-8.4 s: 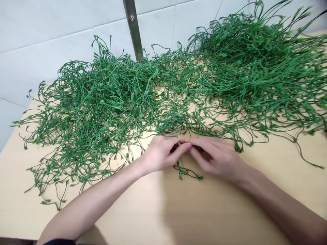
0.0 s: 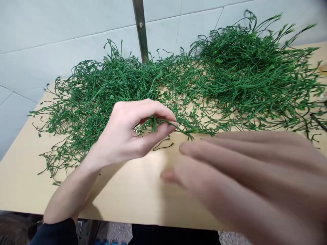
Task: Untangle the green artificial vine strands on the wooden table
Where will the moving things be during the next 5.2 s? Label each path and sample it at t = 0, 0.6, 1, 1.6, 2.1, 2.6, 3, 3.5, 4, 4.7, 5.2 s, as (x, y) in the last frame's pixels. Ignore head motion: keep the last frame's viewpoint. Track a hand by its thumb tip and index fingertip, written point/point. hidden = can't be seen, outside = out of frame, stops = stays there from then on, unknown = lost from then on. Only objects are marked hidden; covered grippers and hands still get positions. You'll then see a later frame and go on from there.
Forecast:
green artificial vine sprig: (169, 125) (169, 112) (169, 110) (173, 111) (164, 120) (162, 123) (162, 129) (158, 124) (165, 125) (164, 125) (164, 129)
left hand: (172, 127)/(177, 130) (173, 121)/(175, 118) (171, 120)/(170, 120) (169, 112)/(172, 119) (174, 122)/(169, 122) (163, 128)/(167, 122) (159, 133)/(166, 126) (168, 122)/(166, 123) (168, 123)/(170, 127) (172, 123)/(167, 128) (173, 127)/(161, 131)
right hand: (203, 199)/(198, 190) (202, 106)/(179, 110) (193, 108)/(183, 101) (186, 113)/(189, 106) (195, 99)/(187, 90) (177, 122)/(171, 123) (175, 127)/(167, 131) (188, 114)/(186, 126) (192, 117)/(184, 129) (180, 124)/(164, 119) (180, 126)/(176, 134)

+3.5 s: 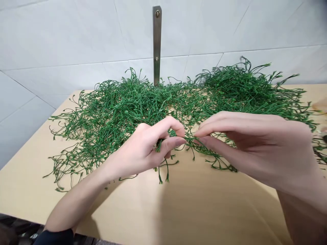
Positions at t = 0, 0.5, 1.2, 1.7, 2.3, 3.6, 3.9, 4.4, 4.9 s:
green artificial vine sprig: (175, 142) (181, 143) (180, 144) (178, 146) (181, 131) (184, 130) (184, 137) (181, 134) (180, 137)
left hand: (183, 141)/(180, 141) (183, 142)/(184, 146) (188, 142)/(181, 146) (187, 146)/(175, 148) (181, 135)/(180, 121) (181, 132)/(176, 130) (190, 145)/(193, 118) (181, 132)/(184, 130) (184, 137)/(187, 137)
right hand: (201, 137)/(200, 147) (204, 140)/(199, 149) (193, 144)/(182, 139) (192, 146)/(188, 153) (207, 118)/(201, 119) (201, 130)/(200, 132) (198, 133)/(192, 136) (195, 138)/(189, 140) (194, 136)/(188, 139)

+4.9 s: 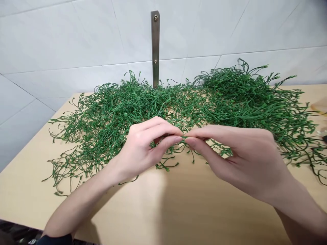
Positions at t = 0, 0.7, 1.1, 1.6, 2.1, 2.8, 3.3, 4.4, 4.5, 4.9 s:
green artificial vine sprig: (179, 140) (180, 142) (180, 143) (173, 142) (167, 143) (158, 130) (147, 122) (166, 129) (162, 130) (173, 150)
green artificial vine sprig: hidden hidden hidden hidden hidden (169, 145) (174, 140) (185, 137) (186, 137) (190, 164)
left hand: (182, 140)/(186, 140) (168, 141)/(185, 143) (172, 141)/(187, 144) (179, 141)/(188, 141) (170, 129)/(174, 127) (169, 117)/(163, 117) (165, 119)/(160, 118) (183, 142)/(182, 129) (180, 139)/(177, 127) (182, 158)/(194, 111)
right hand: (192, 139)/(186, 141) (189, 147)/(183, 155) (191, 146)/(189, 156) (179, 156)/(175, 151) (176, 148)/(172, 135) (171, 153)/(167, 140) (179, 142)/(178, 141) (192, 129)/(190, 130) (193, 129)/(189, 134) (178, 144)/(184, 153)

